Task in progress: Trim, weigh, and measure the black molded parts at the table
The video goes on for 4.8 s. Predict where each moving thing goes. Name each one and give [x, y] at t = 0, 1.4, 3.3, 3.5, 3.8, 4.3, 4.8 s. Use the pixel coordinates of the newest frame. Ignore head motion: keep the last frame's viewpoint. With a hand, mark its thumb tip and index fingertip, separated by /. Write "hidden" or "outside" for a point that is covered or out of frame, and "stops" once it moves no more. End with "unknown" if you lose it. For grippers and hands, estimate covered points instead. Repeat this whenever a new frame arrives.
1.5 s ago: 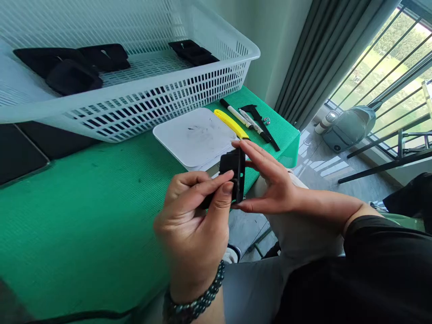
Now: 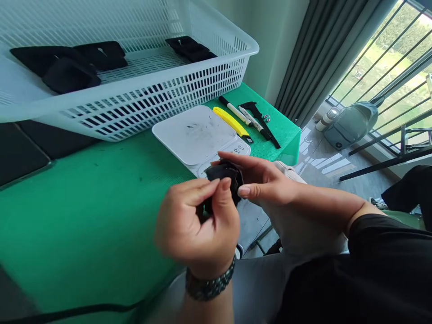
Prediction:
black molded plastic part: [228, 178] [228, 168] hidden [171, 186] [180, 165] [201, 166] [215, 168]
black cloth rag: [207, 207] [94, 221] stops
white marker with black end: [253, 121] [253, 121] [287, 104] [282, 107] [275, 152] [260, 168] [277, 164]
left hand: [224, 178]/[219, 185] [209, 187]/[188, 151] unknown
right hand: [238, 198]/[211, 154] [239, 177]/[220, 140] [292, 115]/[293, 113] [289, 114]/[292, 113] [282, 161]/[283, 144] [261, 186]/[260, 169] [250, 161]/[249, 159]

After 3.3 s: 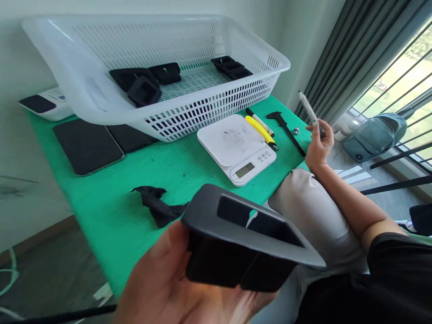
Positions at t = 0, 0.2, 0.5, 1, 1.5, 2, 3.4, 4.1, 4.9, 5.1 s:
black molded plastic part: hidden [224, 182] [224, 166] [239, 167] [251, 170] [237, 168] [234, 169] [244, 170] [230, 169] [231, 168]
white marker with black end: [311, 113] [307, 117] [306, 159] [293, 173] [305, 170] [317, 188] [317, 201] [306, 201] [310, 211] [311, 211]
right hand: [317, 124]/[317, 122] [315, 123]/[316, 123] [315, 167]/[314, 152] [294, 189]/[294, 173] [281, 166]/[280, 164] [290, 184]/[288, 181] [286, 193]/[286, 196] [277, 197]/[277, 195] [280, 208]/[280, 207] [284, 207]/[284, 207]

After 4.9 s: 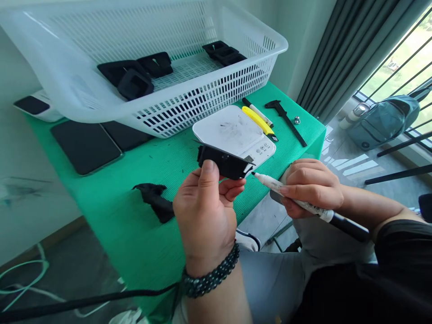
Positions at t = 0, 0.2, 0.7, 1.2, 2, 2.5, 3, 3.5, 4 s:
black molded plastic part: [225, 163] [226, 162] [229, 164] [214, 166] [237, 134] [207, 60] [214, 71] [213, 71] [197, 47]
white marker with black end: [311, 205] [312, 205] [314, 199] [292, 124] [284, 134] [280, 139] stops
left hand: [216, 154]/[219, 174] [215, 155]/[224, 172] [221, 156]/[226, 171] [203, 164]/[217, 180] [234, 166]/[219, 155] [219, 160]/[235, 166] [232, 162]/[246, 170] [246, 164]/[256, 176] [247, 165]/[257, 178]
right hand: [279, 203]/[278, 202] [283, 201]/[283, 202] [285, 196]/[283, 198] [288, 128]/[276, 118] [242, 153]/[214, 126] [207, 71]/[206, 63] [201, 74]/[214, 75] [198, 72]/[216, 72] [204, 67]/[196, 50]

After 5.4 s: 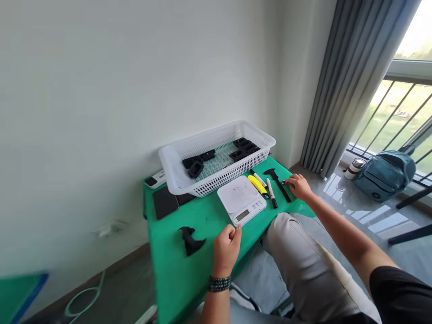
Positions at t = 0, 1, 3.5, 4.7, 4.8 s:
left hand: [240, 225]/[230, 241] [217, 239]/[210, 252] [177, 221]/[180, 220] [163, 216]/[154, 212] [164, 217]/[154, 213]

